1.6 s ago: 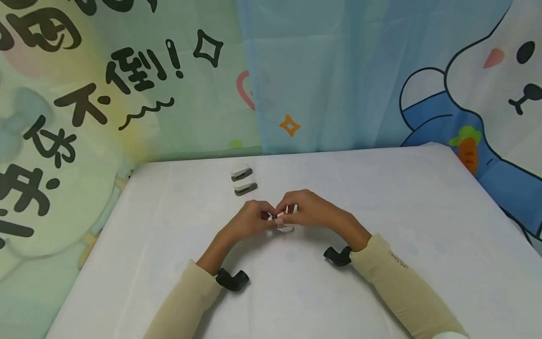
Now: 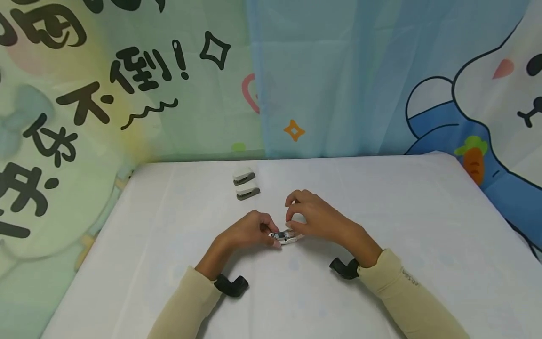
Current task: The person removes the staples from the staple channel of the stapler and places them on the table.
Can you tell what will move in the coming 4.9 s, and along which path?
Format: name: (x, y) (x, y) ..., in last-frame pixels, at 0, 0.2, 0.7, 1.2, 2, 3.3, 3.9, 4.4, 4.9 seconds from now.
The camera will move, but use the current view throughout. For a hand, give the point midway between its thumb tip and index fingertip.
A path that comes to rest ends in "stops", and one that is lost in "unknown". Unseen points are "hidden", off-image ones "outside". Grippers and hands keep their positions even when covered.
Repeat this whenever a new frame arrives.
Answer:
right hand: (300, 224) (294, 231) (289, 236) (289, 236) (290, 234) stops

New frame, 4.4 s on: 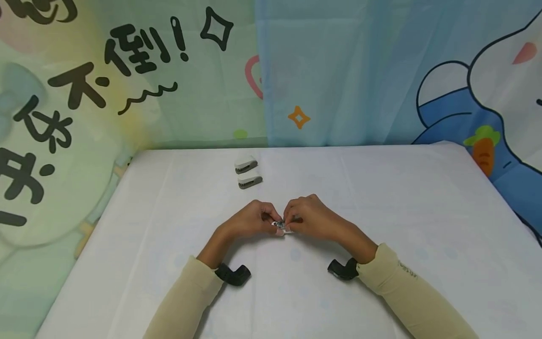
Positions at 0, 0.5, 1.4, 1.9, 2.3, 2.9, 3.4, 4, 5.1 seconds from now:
pink and white mini stapler: (283, 227) (282, 224) (290, 220) (291, 219) (293, 219) (294, 217) (291, 218) (292, 218) (322, 188)
small strip of staples: hidden hidden (287, 207) (290, 200) (293, 193) (301, 187) (297, 179) (299, 179) hidden
left hand: (291, 226) (292, 223) (292, 221) (292, 219) (291, 219) (291, 219) (290, 219) (290, 219) (322, 190)
right hand: (296, 226) (296, 224) (299, 206) (302, 201) (304, 192) (310, 188) (308, 180) (311, 179) (347, 179)

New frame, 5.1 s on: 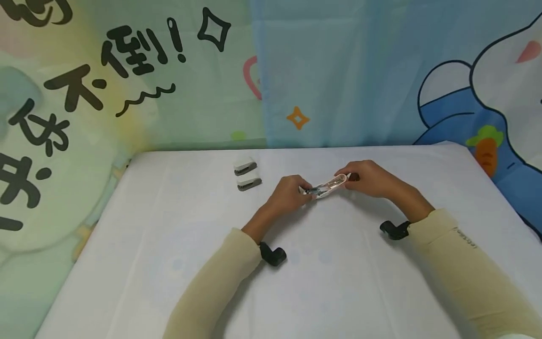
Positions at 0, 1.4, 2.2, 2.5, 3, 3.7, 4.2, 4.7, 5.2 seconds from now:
pink and white mini stapler: (322, 190) (353, 181) stops
white and gray mini stapler: (249, 183) (249, 183) (247, 179) (248, 180) (257, 196) (280, 211) (285, 215) (287, 215) (280, 218)
left hand: (322, 192) (336, 164) (255, 177) (258, 183) (265, 199) (287, 217) (287, 218) (289, 219) (293, 220)
right hand: (347, 180) (354, 153) (263, 177) (258, 180) (267, 199) (290, 212) (304, 208) (302, 211) (296, 218)

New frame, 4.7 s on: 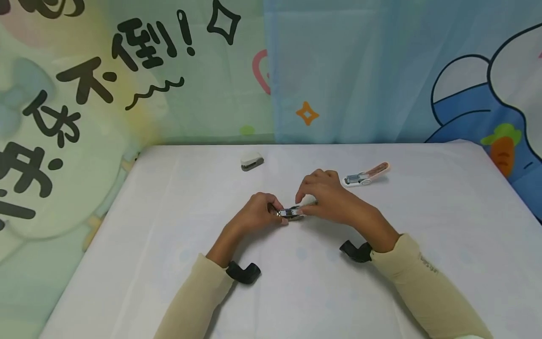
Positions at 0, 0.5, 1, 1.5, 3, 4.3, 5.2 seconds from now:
white and gray mini stapler: (294, 212) (287, 215) (286, 215) (301, 214) (303, 215) (327, 210) (365, 200)
small strip of staples: hidden (289, 214) (288, 213) (316, 187) (309, 187) stops
left hand: (296, 216) (300, 217) (299, 216) (298, 217) (299, 217) (326, 214) (361, 201)
right hand: (310, 208) (303, 215) (302, 214) (328, 185) (327, 185) (349, 199) (388, 190)

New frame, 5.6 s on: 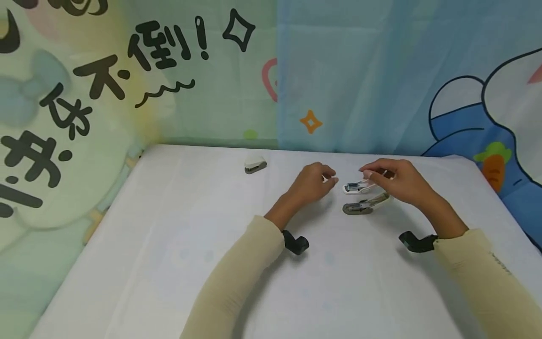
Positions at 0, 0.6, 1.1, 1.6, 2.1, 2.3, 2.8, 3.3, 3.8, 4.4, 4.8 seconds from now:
white and gray mini stapler: (255, 165) (255, 165) (254, 163) (257, 170) (265, 184) (274, 191) (293, 216) (300, 218) (310, 221) (303, 223) (301, 225)
left hand: (346, 178) (273, 150) (265, 166) (267, 174) (276, 188) (283, 195) (302, 218) (305, 224) (305, 226) (305, 226) (312, 228)
right hand: (369, 172) (296, 155) (269, 158) (267, 171) (278, 187) (285, 193) (305, 216) (311, 213) (332, 220) (321, 220) (315, 227)

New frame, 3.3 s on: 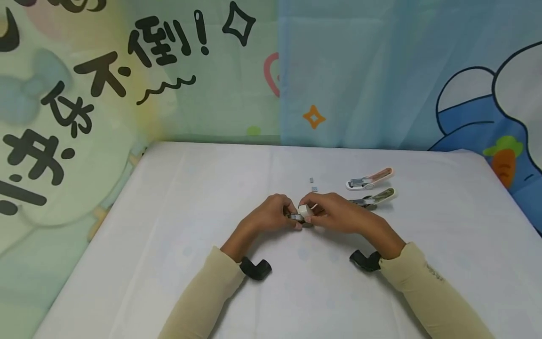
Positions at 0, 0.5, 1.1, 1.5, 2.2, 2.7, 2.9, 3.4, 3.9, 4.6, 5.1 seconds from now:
white and gray mini stapler: (302, 216) (312, 218) (305, 221) (303, 223) (303, 220) (305, 222) (310, 223) (317, 221) stops
small strip of staples: hidden hidden hidden hidden hidden (305, 217) (306, 213) (322, 192) (313, 196) (318, 203) (318, 203)
right hand: (314, 210) (335, 217) (323, 217) (318, 224) (317, 220) (317, 219) (318, 212) (334, 192) (325, 195) (332, 195) (334, 203)

